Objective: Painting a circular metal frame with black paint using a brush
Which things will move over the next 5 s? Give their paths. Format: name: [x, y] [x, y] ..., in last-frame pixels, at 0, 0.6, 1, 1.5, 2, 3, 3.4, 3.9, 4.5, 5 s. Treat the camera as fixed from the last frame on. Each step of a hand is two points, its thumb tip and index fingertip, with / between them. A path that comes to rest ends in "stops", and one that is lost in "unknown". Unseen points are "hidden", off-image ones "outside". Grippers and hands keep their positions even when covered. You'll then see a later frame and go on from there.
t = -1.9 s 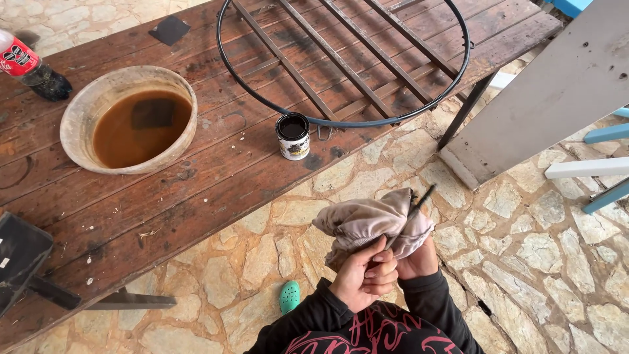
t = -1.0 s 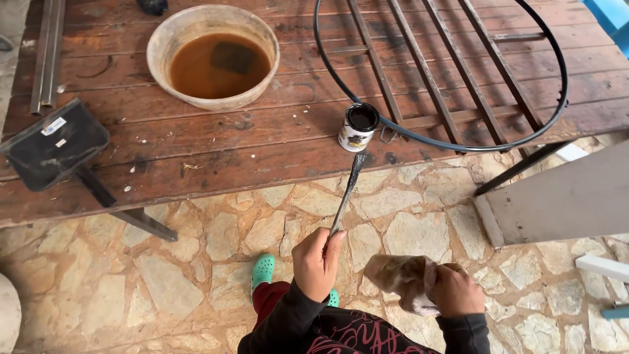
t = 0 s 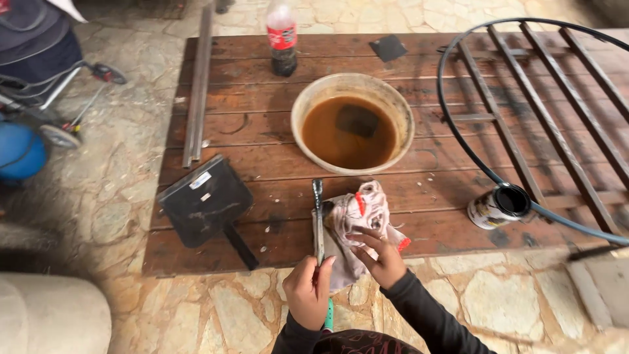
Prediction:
small paintbrush: [319, 224] [502, 284] outside outside outside outside [595, 244] outside outside outside
stained pale rag with red trim: [360, 232] [334, 215] stops
left hand: [332, 259]/[322, 276] [507, 337]/[481, 330] [554, 347]/[529, 339] [505, 265]/[490, 262] [492, 212]/[474, 196] [468, 205]/[463, 199] [481, 201]/[477, 200] [499, 212]/[493, 212] [585, 242]/[581, 240] [593, 256]/[590, 254]
right hand: [357, 248]/[349, 236] [492, 310]/[492, 305] outside outside outside outside [608, 252]/[607, 251] outside outside outside

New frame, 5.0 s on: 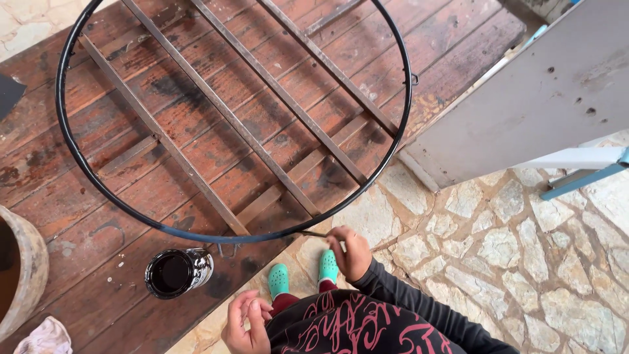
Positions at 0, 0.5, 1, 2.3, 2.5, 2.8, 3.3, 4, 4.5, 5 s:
small paintbrush: [314, 234] [385, 177] [375, 181] [286, 247] [311, 239] [247, 260] [289, 257] [175, 274] [187, 268] [209, 256]
left hand: [251, 301]/[256, 293] [233, 308]/[234, 300] [125, 343]/[135, 334] [125, 320]/[99, 305] [171, 314]/[126, 278] [188, 303]/[127, 269] [190, 300]/[127, 268] [182, 308]/[125, 270] [186, 307]/[133, 268] [186, 309]/[131, 268]
right hand: [334, 237]/[334, 233] [398, 180]/[400, 177] [382, 180]/[385, 181] [305, 244]/[306, 243] [317, 244]/[320, 243] [253, 266]/[255, 260] [303, 261]/[303, 259] [179, 264]/[181, 264] [195, 255]/[194, 258] [220, 240]/[221, 246]

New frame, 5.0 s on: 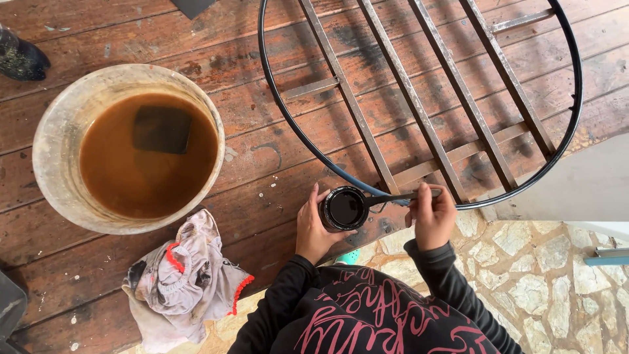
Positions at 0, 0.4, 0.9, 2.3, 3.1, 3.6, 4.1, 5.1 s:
small paintbrush: [401, 197] [455, 205] [433, 204] [422, 210] [441, 204] [426, 197] [409, 195] [414, 216]
right hand: [423, 186]/[417, 191] [481, 202]/[474, 208] [461, 199]/[454, 202] [428, 213]/[429, 211] [458, 201]/[453, 203] [451, 194]/[446, 196] [431, 192]/[427, 193] [418, 221]/[419, 218]

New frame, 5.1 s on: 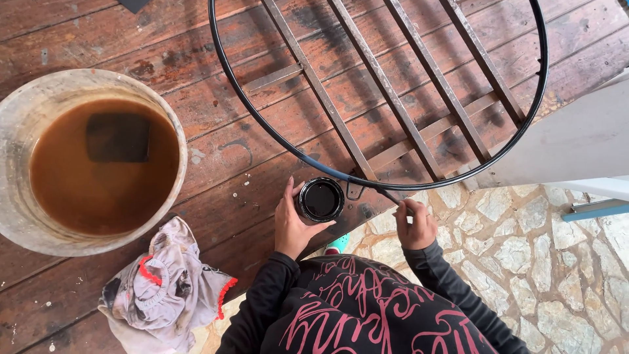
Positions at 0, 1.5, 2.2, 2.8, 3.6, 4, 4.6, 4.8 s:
small paintbrush: [393, 199] [497, 204] [524, 202] [531, 200] [528, 206] [530, 205] [510, 201] [494, 204]
left hand: [334, 226]/[292, 179] [345, 244]/[341, 237] [379, 209]/[366, 187] [372, 216]/[371, 212] [371, 191]/[367, 189] [370, 193]/[370, 193] [373, 223]/[374, 225] [353, 246]/[353, 246]
right hand: [397, 203]/[398, 201] [527, 207]/[515, 210] [554, 203]/[542, 205] [562, 200]/[549, 202] [557, 206]/[546, 207] [557, 207]/[544, 207] [539, 202]/[528, 202] [523, 204]/[512, 206]

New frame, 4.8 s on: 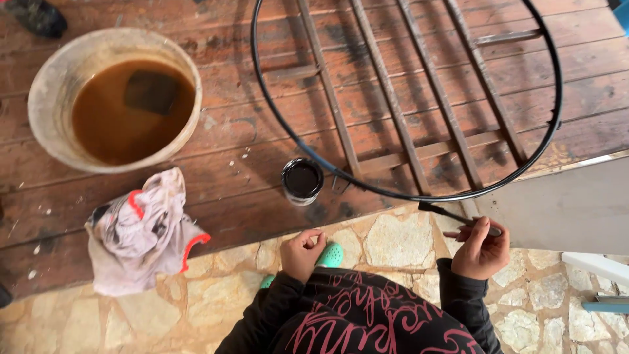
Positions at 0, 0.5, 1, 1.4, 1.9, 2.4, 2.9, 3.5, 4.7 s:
small paintbrush: [459, 218] [388, 244] [341, 275] [332, 286] [351, 293] [359, 285] [402, 233] [409, 169] [281, 185]
small can of black paint: [302, 182] [302, 182] [302, 182] [302, 182] [302, 182] [302, 182] [302, 182] [306, 186] [264, 191]
left hand: [321, 237]/[321, 237] [218, 280]/[217, 280] [144, 320]/[121, 299] [110, 296]/[116, 290] [132, 305]/[139, 311] [188, 339]/[186, 336] [283, 254]/[258, 221] [321, 201]/[289, 173] [279, 211]/[248, 179]
right hand: [486, 222]/[477, 224] [414, 247]/[408, 252] [365, 278]/[363, 284] [358, 294]/[357, 297] [378, 301]/[375, 305] [385, 295]/[382, 295] [431, 236]/[421, 241] [437, 162]/[430, 169] [289, 183]/[285, 181]

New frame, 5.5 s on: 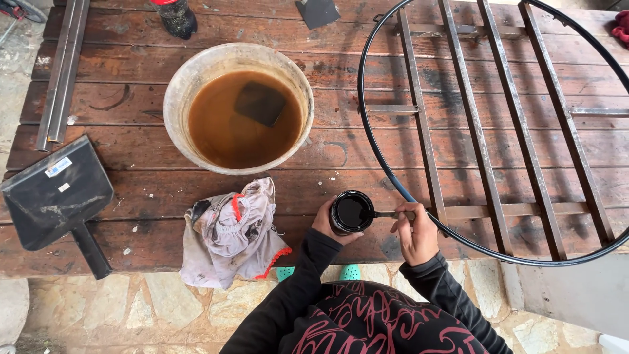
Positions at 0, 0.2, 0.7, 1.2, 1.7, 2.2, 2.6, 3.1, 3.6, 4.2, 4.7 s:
small paintbrush: [391, 214] [397, 214] [391, 211] [398, 214] [458, 211] [457, 211] [441, 203] [451, 223] [455, 231] [421, 175] [407, 168]
right hand: [404, 212]/[400, 210] [413, 214]/[408, 212] [399, 213]/[397, 209] [409, 215]/[406, 212] [479, 214]/[473, 212] [469, 213]/[466, 211] [458, 208]/[456, 205] [462, 221]/[462, 218] [463, 233]/[463, 229] [425, 169]/[431, 171] [409, 163]/[411, 169]

